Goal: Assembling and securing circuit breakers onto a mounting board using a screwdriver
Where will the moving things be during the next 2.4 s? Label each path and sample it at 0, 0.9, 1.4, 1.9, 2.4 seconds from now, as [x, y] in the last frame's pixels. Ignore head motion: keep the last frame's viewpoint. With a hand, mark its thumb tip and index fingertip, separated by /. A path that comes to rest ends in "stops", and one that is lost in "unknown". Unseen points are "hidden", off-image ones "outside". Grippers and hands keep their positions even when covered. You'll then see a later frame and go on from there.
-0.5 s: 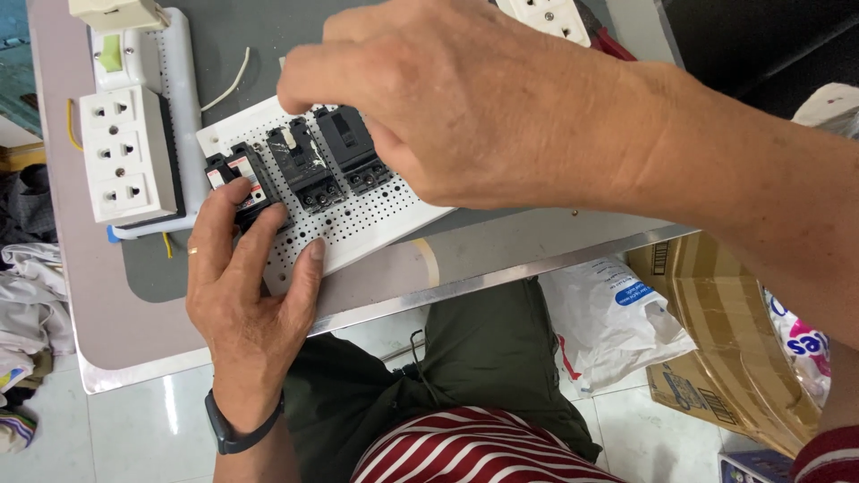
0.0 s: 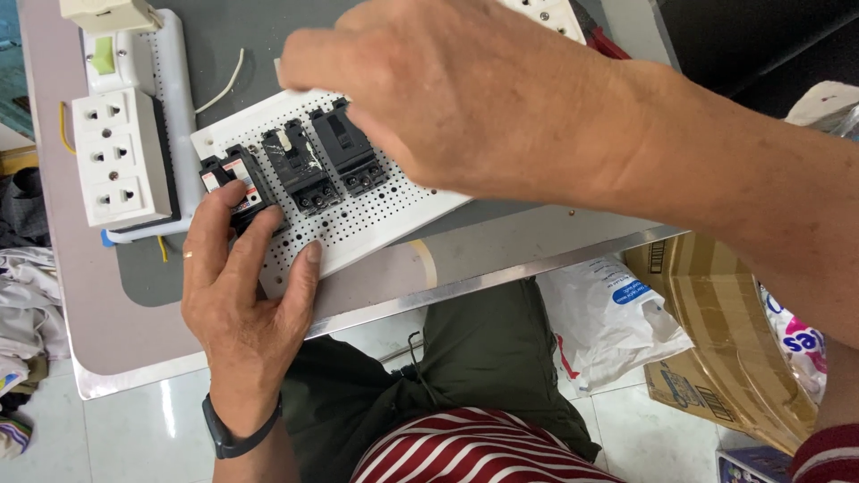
left hand: [307, 239]/[277, 216] [310, 237]/[278, 213] [310, 237]/[279, 212] [324, 206]/[287, 177] [406, 98]/outside
right hand: [398, 81]/[363, 99] [358, 71]/[347, 56] [355, 119]/[353, 88] [395, 84]/[294, 41] [374, 31]/outside

